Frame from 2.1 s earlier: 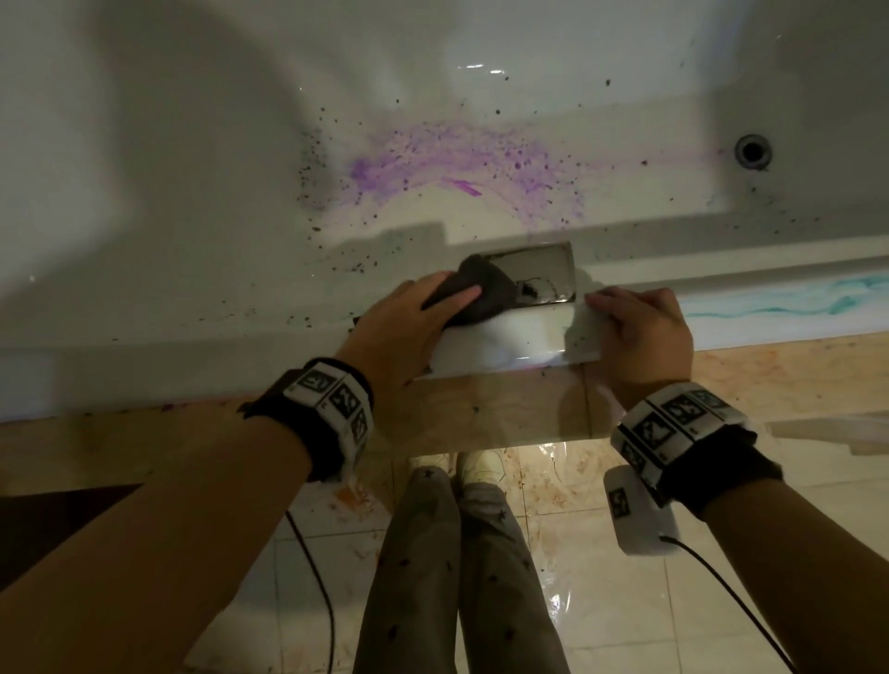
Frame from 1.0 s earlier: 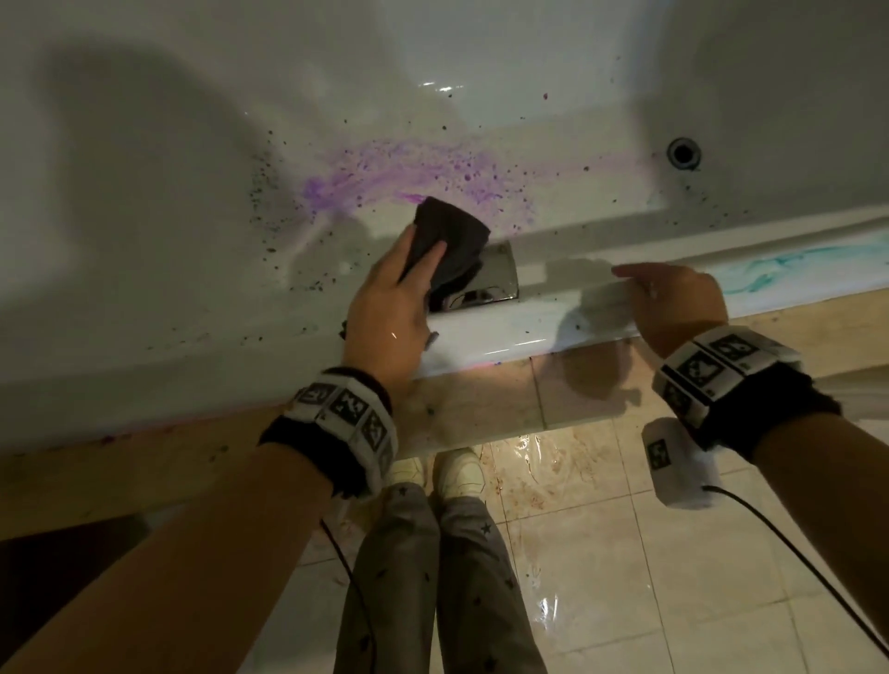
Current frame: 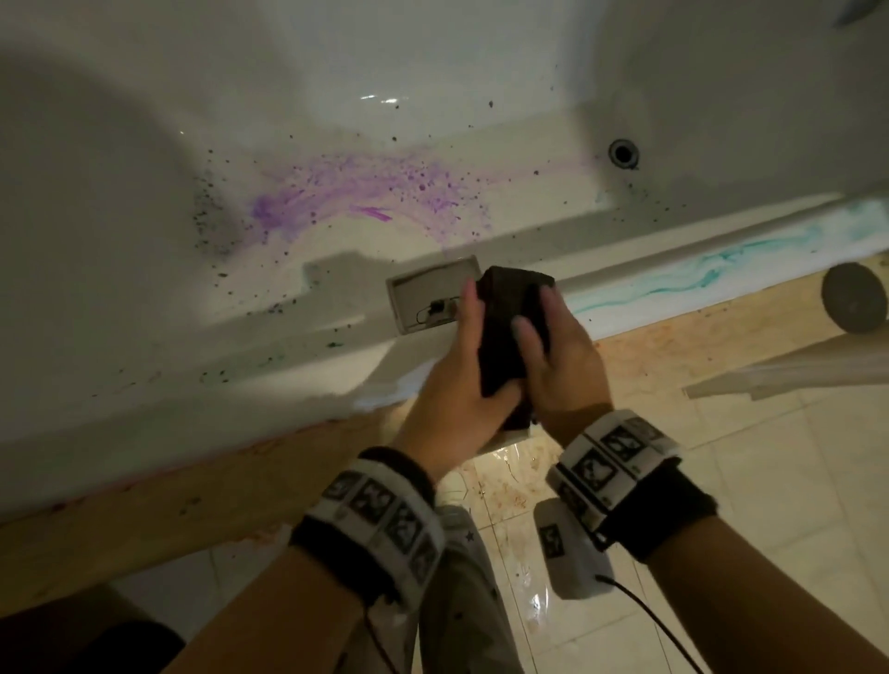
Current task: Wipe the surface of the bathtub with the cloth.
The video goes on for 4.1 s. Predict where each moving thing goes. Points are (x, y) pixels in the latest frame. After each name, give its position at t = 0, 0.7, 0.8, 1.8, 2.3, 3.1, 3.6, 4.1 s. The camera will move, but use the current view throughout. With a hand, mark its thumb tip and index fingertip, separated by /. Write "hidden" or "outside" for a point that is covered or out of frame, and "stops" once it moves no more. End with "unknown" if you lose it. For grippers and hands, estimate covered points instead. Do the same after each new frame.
dark grey cloth: (510, 333) (576, 317) (545, 326) (609, 266) (635, 264) (674, 243) (700, 240) (721, 260)
left hand: (524, 377)/(476, 276) (499, 390)/(488, 333) (505, 371)/(494, 331) (534, 324)/(507, 292) (555, 325)/(538, 295) (556, 321)/(539, 294) (584, 312)/(564, 289) (669, 292)/(646, 269)
right hand: (512, 316)/(540, 279) (576, 302)/(534, 262) (563, 346)/(521, 321) (606, 246)/(561, 234) (637, 251)/(594, 236) (679, 246)/(637, 218) (706, 218)/(662, 216) (729, 268)/(691, 244)

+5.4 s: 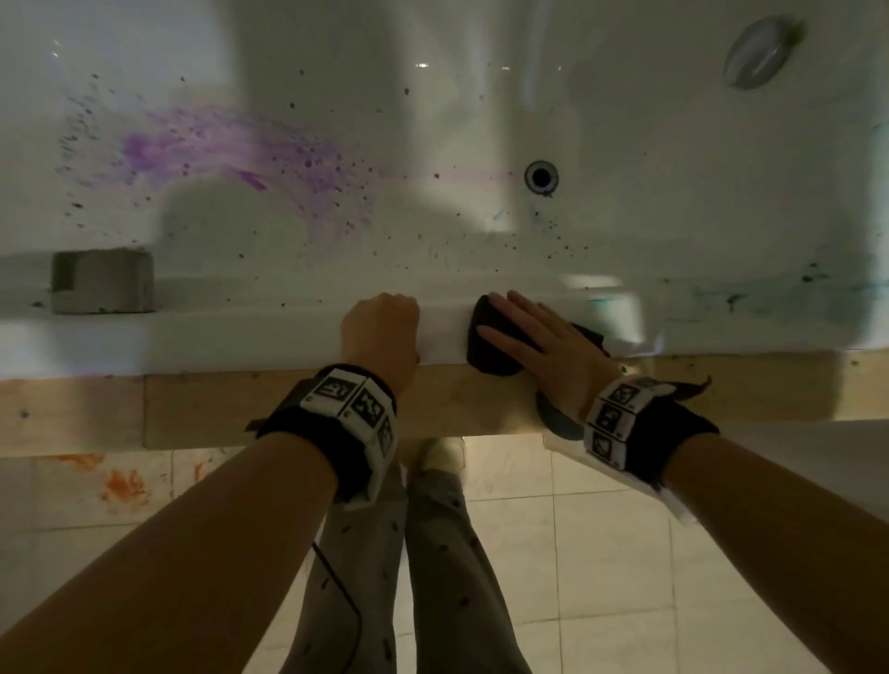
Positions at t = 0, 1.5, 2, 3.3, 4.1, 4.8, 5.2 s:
dark grey cloth: (506, 341) (597, 334) (780, 274) (705, 256) outside (872, 275) (851, 254)
left hand: (407, 341)/(405, 309) (517, 334)/(516, 303) (548, 335)/(547, 308) (677, 228)/(654, 263) outside (723, 341)/(691, 279) (714, 332)/(687, 277)
right hand: (538, 368)/(482, 327) (611, 355)/(574, 329) (796, 297)/(812, 238) (722, 252)/(727, 201) outside (824, 316)/(882, 257) (870, 256)/(869, 222)

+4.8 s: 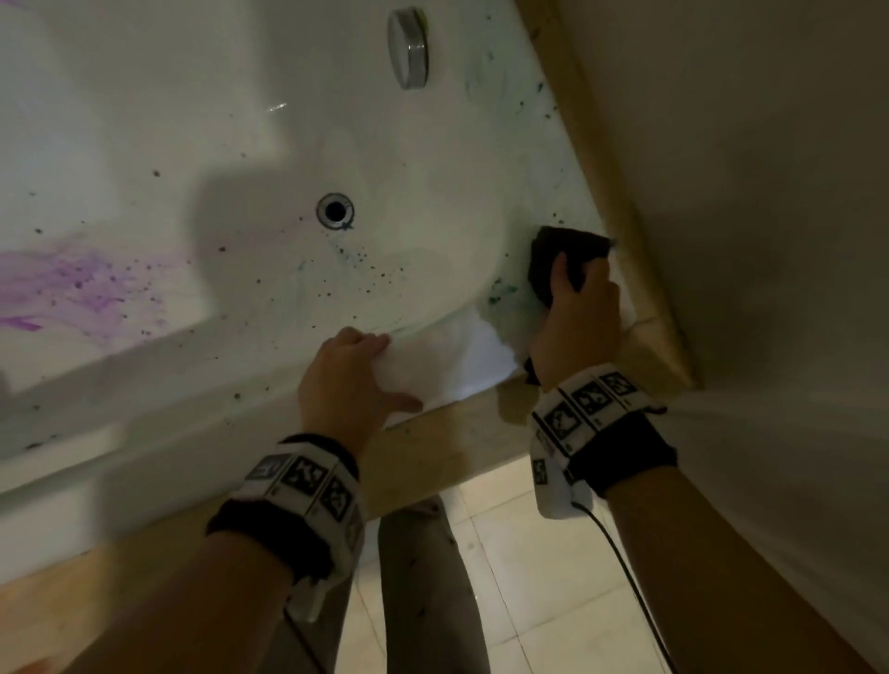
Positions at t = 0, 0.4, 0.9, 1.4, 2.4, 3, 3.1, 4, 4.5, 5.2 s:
dark grey cloth: (558, 271) (500, 271) (459, 322) (327, 235) (449, 295) (445, 314) (444, 290) (455, 287) (542, 86) (514, 34)
left hand: (423, 398)/(387, 333) (411, 393)/(385, 330) (365, 393)/(349, 324) (209, 456)/(183, 398) (185, 477)/(134, 449) (185, 474)/(129, 452) (182, 474)/(131, 451) (376, 361)/(365, 336) (376, 356)/(366, 332) (338, 231)/(341, 223)
right hand: (530, 329)/(564, 247) (513, 271)/(507, 230) (444, 354)/(446, 283) (307, 221)/(303, 178) (429, 306)/(425, 293) (444, 304)/(414, 293) (449, 275)/(436, 274) (460, 302)/(428, 277) (540, 135)/(551, 61) (501, 75)/outside

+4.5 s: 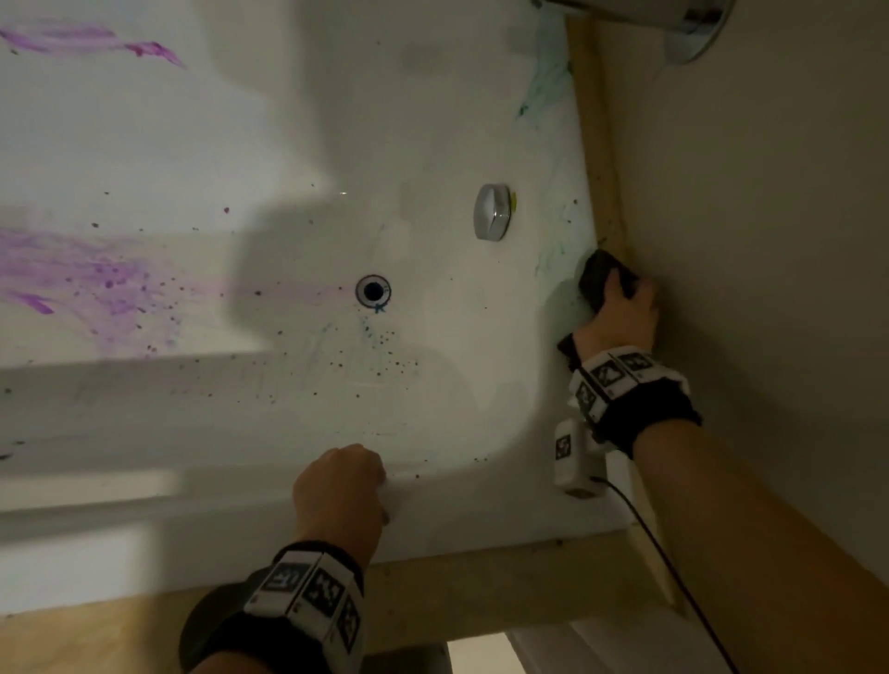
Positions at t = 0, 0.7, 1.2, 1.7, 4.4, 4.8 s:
dark grey cloth: (599, 289) (586, 242) (589, 187) (580, 190) (561, 47) (558, 30)
left hand: (383, 490)/(379, 459) (388, 361)/(390, 348) (455, 212)/(472, 171) (506, 210)/(501, 184) outside outside
right hand: (586, 328)/(611, 272) (567, 270)/(598, 219) (591, 201)/(602, 154) (588, 207)/(569, 164) (541, 67)/(587, 56) (536, 47)/(570, 45)

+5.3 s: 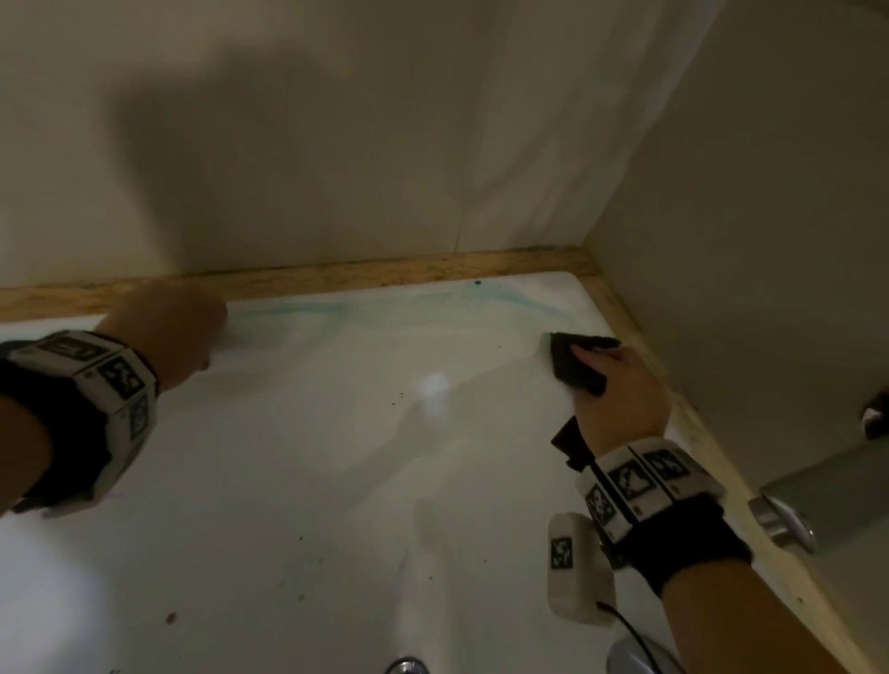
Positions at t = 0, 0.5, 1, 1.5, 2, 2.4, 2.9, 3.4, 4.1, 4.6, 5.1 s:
dark grey cloth: (581, 372) (574, 344) (589, 329) (583, 322) (479, 330) (467, 291) (538, 316) (592, 400) (382, 334) (259, 326) (270, 312)
left hand: (201, 351)/(195, 341) (205, 354)/(205, 328) (199, 341)/(205, 327) (201, 333)/(210, 323) (212, 337)/(218, 317) (213, 344)/(216, 317) (208, 343)/(215, 317) (224, 343)/(230, 310) (220, 348)/(222, 315) (211, 355)/(215, 321) (215, 353)/(212, 315)
right hand: (583, 383)/(570, 343) (569, 351)/(580, 330) (567, 346)/(612, 321) (595, 314)/(600, 287) (491, 320)/(472, 301) (471, 309)/(462, 263) (538, 329)/(540, 283) (557, 427)/(590, 381) (379, 374)/(379, 307) (260, 363)/(229, 312) (276, 347)/(245, 287)

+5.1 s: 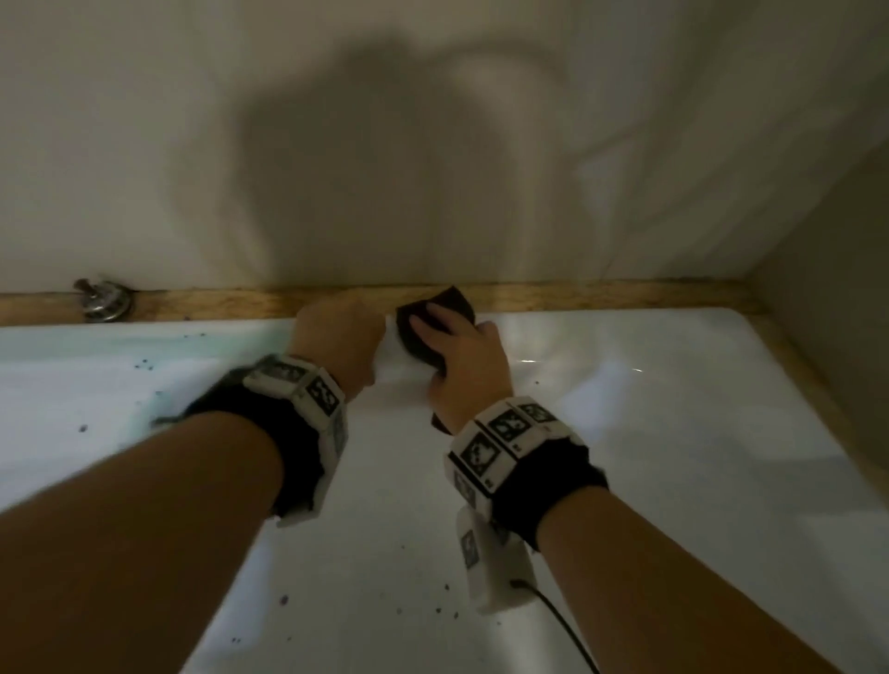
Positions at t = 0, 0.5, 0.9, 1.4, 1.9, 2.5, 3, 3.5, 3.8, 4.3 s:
dark grey cloth: (433, 331) (424, 320) (407, 323) (347, 329) (279, 323) (212, 366) (206, 365) (217, 346) (186, 353) outside
left hand: (378, 364)/(375, 327) (138, 415)/(136, 412) (133, 354)/(125, 346) (128, 351)/(126, 344) (130, 352)/(124, 350) (138, 352)/(126, 346) (208, 393)/(180, 311) (210, 360)/(212, 293) (183, 364)/(198, 334) outside
right hand: (437, 366)/(412, 304) (416, 371)/(406, 291) (398, 362)/(386, 287) (347, 333)/(334, 284) (279, 344)/(263, 292) (196, 367)/(193, 289) (226, 377)/(220, 295) (270, 374)/(277, 311) (276, 344)/(287, 334) (274, 346)/(283, 337)

